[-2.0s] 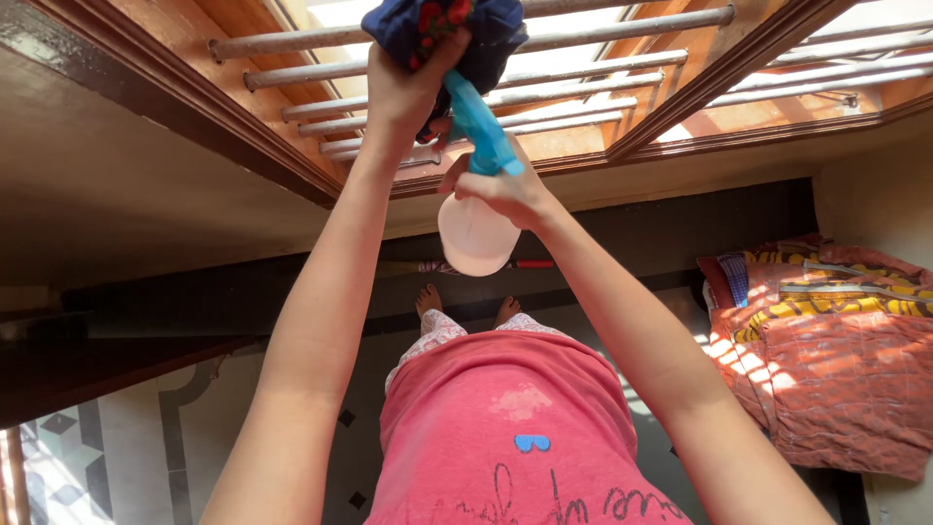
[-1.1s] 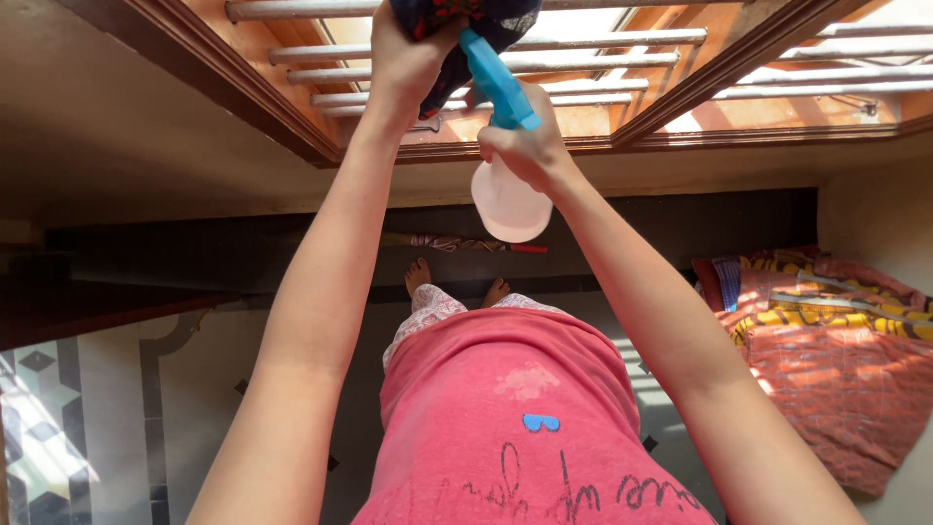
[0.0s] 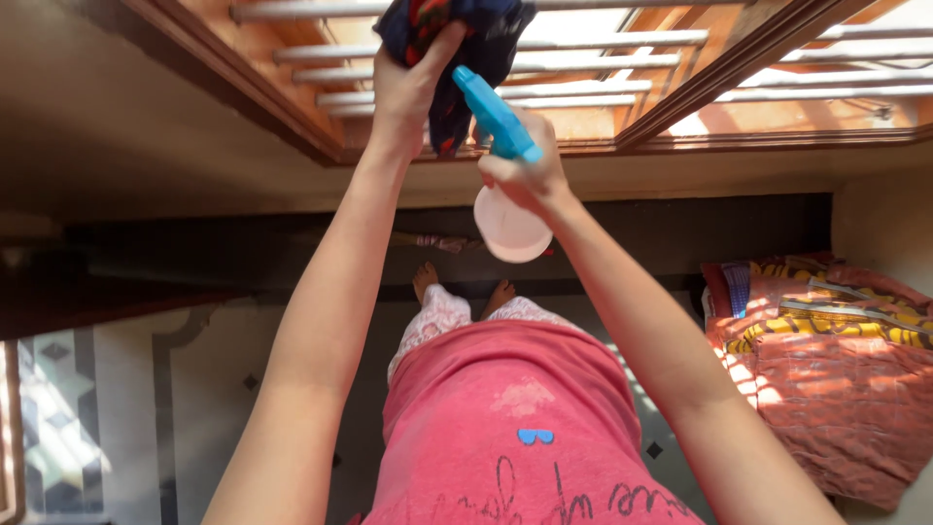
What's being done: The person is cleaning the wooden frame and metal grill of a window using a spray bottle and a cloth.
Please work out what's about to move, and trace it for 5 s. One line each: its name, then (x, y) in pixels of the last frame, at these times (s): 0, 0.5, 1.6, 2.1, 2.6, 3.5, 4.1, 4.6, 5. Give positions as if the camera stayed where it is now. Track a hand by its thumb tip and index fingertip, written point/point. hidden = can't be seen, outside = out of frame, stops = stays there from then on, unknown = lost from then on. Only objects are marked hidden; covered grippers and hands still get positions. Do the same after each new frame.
white spray bottle with blue trigger head: (512, 185) (509, 177) (484, 170) (496, 172) (508, 167) (505, 172) (497, 189) (505, 179) (506, 183)
navy floral cloth: (456, 47) (447, 22) (433, 12) (447, 17) (449, 20) (426, 32) (423, 21) (420, 20) (415, 19)
left hand: (453, 31)/(450, 17) outside outside outside (455, 4)/outside (401, 7)/(410, 13) outside outside outside
right hand: (487, 160)/(480, 141) (481, 147)/(467, 117) (464, 143)/(460, 129) (480, 140)/(474, 127) (491, 143)/(477, 112) (485, 148)/(475, 125) (482, 173)/(461, 144) (493, 163)/(483, 144) (491, 173)/(471, 140)

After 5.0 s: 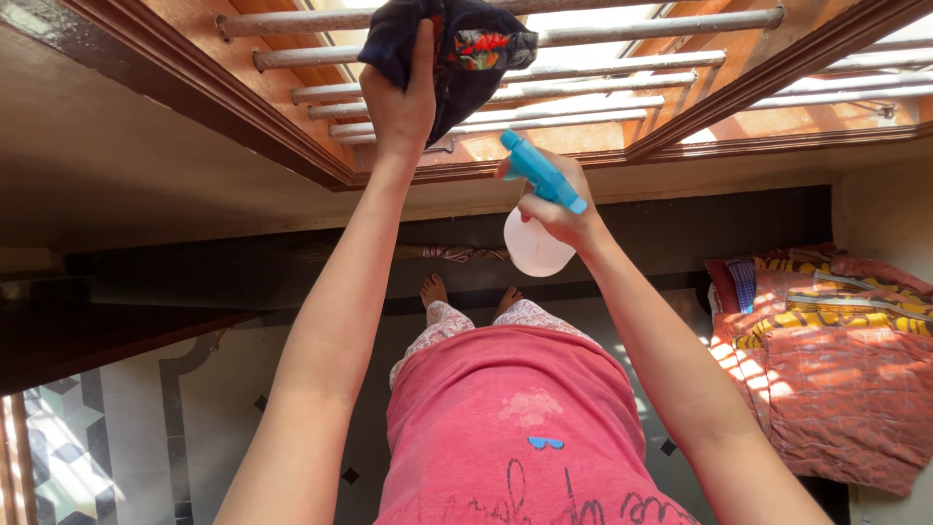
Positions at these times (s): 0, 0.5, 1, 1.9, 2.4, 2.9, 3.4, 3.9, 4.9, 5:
white spray bottle with blue trigger head: (542, 211) (526, 193) (526, 194) (516, 195) (513, 193) (522, 191) (537, 177) (554, 154) (494, 90) (474, 89)
navy floral cloth: (449, 55) (446, 57) (408, 90) (383, 100) (378, 100) (377, 103) (412, 131) (472, 192) (487, 194) (494, 193)
left hand: (428, 31)/(431, 22) (423, 37)/(425, 27) (345, 90)/(372, 62) (318, 96)/(337, 68) (315, 96)/(332, 68) (315, 103)/(332, 72) (356, 132)/(376, 102) (443, 180)/(462, 160) (485, 48)/(486, 62) (483, 49)/(481, 88)
right hand: (528, 202)/(505, 170) (509, 179)/(496, 162) (499, 176)/(482, 157) (483, 180)/(465, 168) (480, 176)/(469, 170) (490, 169)/(485, 165) (529, 169)/(519, 132) (549, 144)/(549, 101) (492, 167)/(485, 153) (493, 159)/(483, 150)

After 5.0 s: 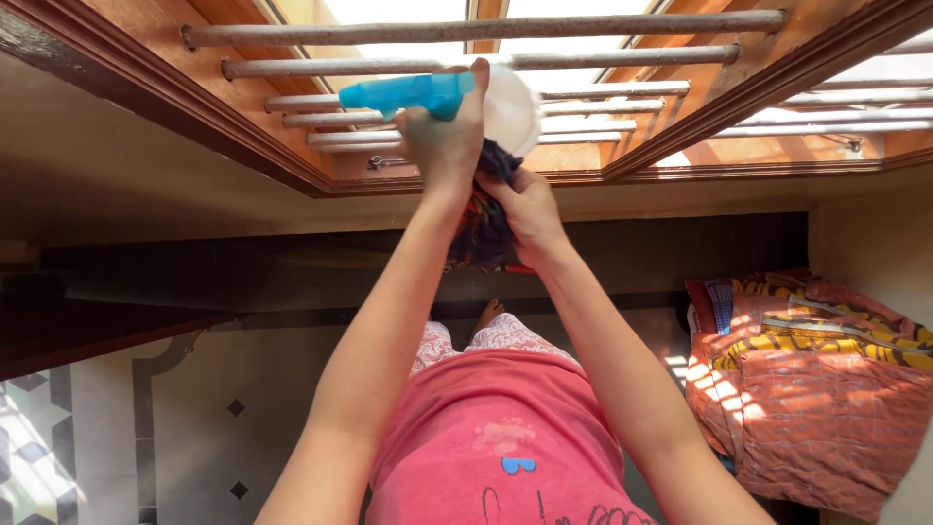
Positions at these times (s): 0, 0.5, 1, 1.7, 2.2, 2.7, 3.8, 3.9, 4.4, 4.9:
white spray bottle with blue trigger head: (466, 105) (415, 150) (392, 160) (357, 147) (320, 160) (321, 159) (331, 148) (337, 147) (386, 132) (401, 127)
navy floral cloth: (484, 209) (479, 142) (461, 46) (499, 56) (367, 67) (381, 61) (405, 62) (427, 65) (635, 60) (678, 50)
left hand: (477, 66)/(475, 103) (430, 105)/(430, 125) (398, 109)/(385, 120) (358, 98)/(350, 118) (319, 114)/(323, 139) (326, 120)/(322, 138) (338, 109)/(333, 129) (343, 106)/(337, 130) (400, 95)/(394, 110) (409, 93)/(403, 110)
right hand: (484, 175)/(475, 164) (529, 123)/(507, 102) (478, 29)/outside (507, 65)/(533, 21) (314, 28)/(345, 36) (347, 46)/(369, 26) (401, 68)/(384, 38) (436, 62)/(423, 40) (656, 51)/(663, 35) (683, 46)/(721, 17)

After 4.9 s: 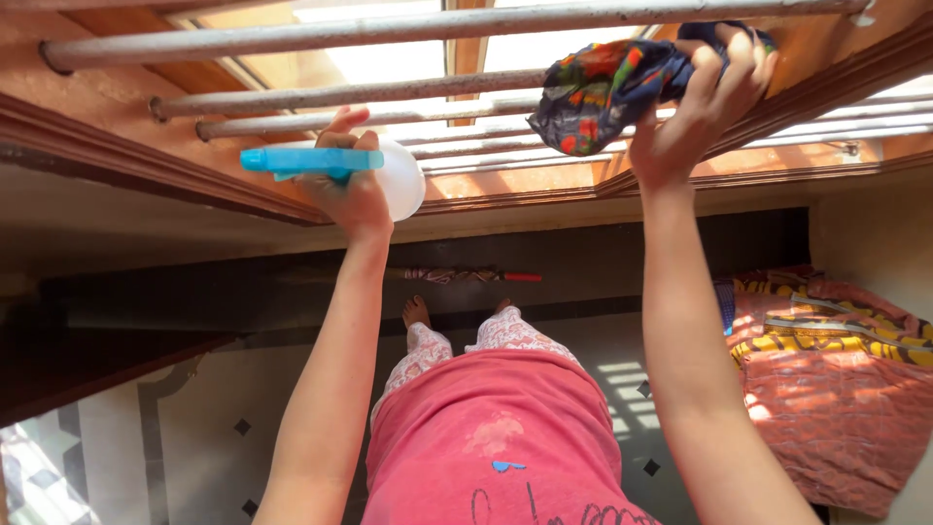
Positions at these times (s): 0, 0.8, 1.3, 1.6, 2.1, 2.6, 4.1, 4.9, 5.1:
white spray bottle with blue trigger head: (364, 172) (297, 190) (247, 211) (252, 210) (292, 195) (358, 181) (376, 161) (382, 158) (370, 158)
navy floral cloth: (641, 85) (384, 90) (246, 96) (259, 101) (371, 100) (444, 100) (559, 85) (509, 88) (578, 91)
left hand: (371, 137)/(365, 156) (291, 148)/(280, 150) (244, 171)/(244, 185) (261, 170)/(250, 182) (312, 160)/(302, 166) (386, 146)/(373, 167) (402, 123)/(388, 139) (401, 123)/(391, 138) (385, 118)/(374, 133)
right hand: (645, 81)/(682, 50) (346, 93)/(353, 66) (224, 126)/(186, 74) (232, 106)/(198, 66) (375, 113)/(348, 79) (433, 94)/(413, 67) (513, 78)/(522, 31) (476, 72)/(495, 32) (543, 72)/(564, 40)

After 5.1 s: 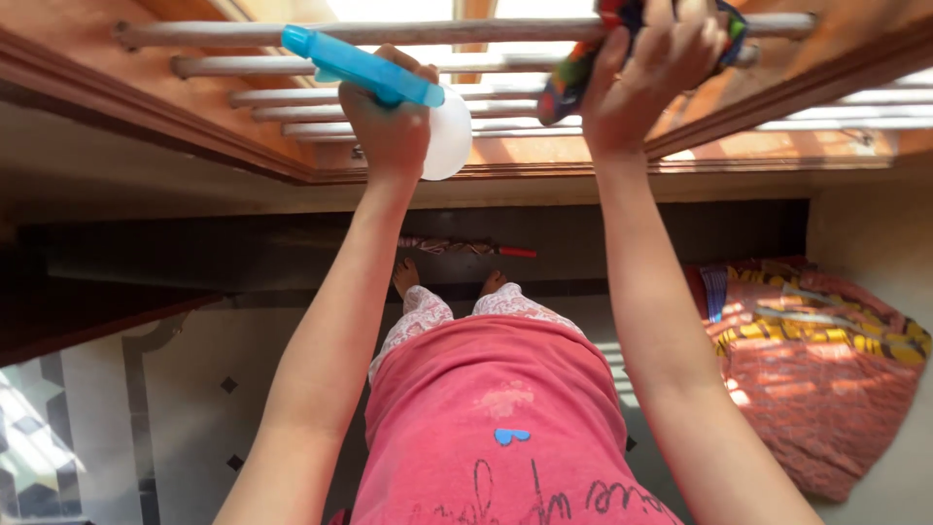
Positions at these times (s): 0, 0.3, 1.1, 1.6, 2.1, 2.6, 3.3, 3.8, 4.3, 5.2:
white spray bottle with blue trigger head: (413, 111) (362, 135) (371, 145) (384, 146) (429, 142) (419, 142) (346, 159) (320, 150) (305, 156) (239, 154)
navy floral cloth: (639, 50) (486, 46) (562, 70) (413, 66) (698, 41) (664, 53) (508, 96) hidden hidden (211, 66)
left hand: (432, 68)/(419, 84) (368, 93)/(360, 95) (382, 110)/(374, 123) (400, 114)/(388, 129) (448, 110)/(441, 117) (429, 116)/(425, 117) (357, 130)/(354, 131) (335, 115)/(330, 119) (322, 124)/(317, 131) (243, 119)/(241, 131)
right hand: (601, 27)/outside (421, 43)/(415, 3) (591, 64)/(630, 58) (406, 75)/(406, 36) (699, 70)/(703, 31) (695, 48)/(715, 11) (537, 83)/(540, 34) unknown

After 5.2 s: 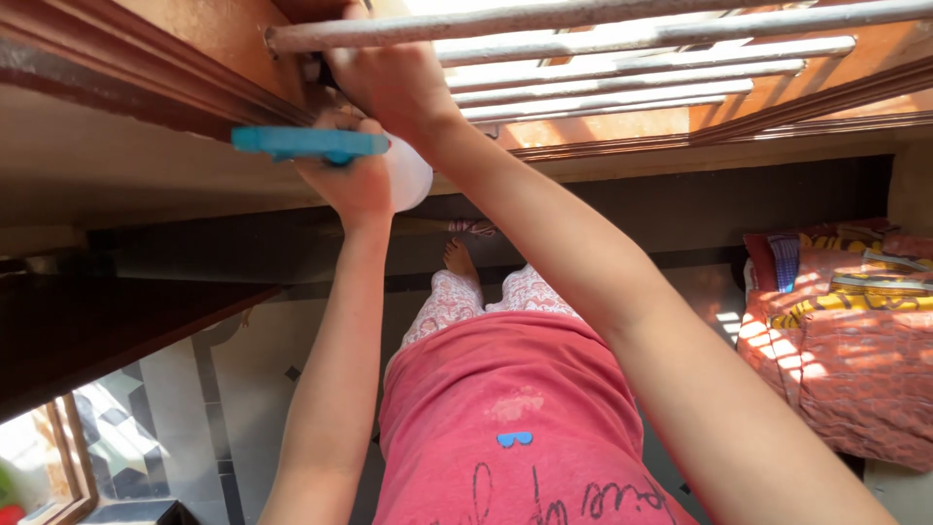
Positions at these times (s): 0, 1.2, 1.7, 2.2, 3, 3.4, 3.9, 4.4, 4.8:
white spray bottle with blue trigger head: (367, 160) (463, 132) (537, 139) (582, 163) (549, 163) (505, 167) (487, 150) (475, 204) (479, 217)
navy floral cloth: (328, 70) (528, 66) (698, 52) (684, 46) (621, 108) (539, 115) (543, 113) stops
left hand: (371, 123)/(369, 136) (483, 94)/(474, 110) (564, 106)/(553, 116) (615, 138)/(598, 143) (590, 154)/(585, 122) (549, 161)/(540, 138) (528, 147)/(479, 72) (511, 195)/(509, 154) (505, 220)/(525, 179)
right hand: (347, 55)/(344, 26) (576, 41)/(560, 15) (772, 35)/outside (725, 33)/outside (624, 129)/(603, 93) (517, 129)/(552, 123) (511, 123)/(552, 126) (610, 46)/(543, 61) (610, 58)/(564, 58)

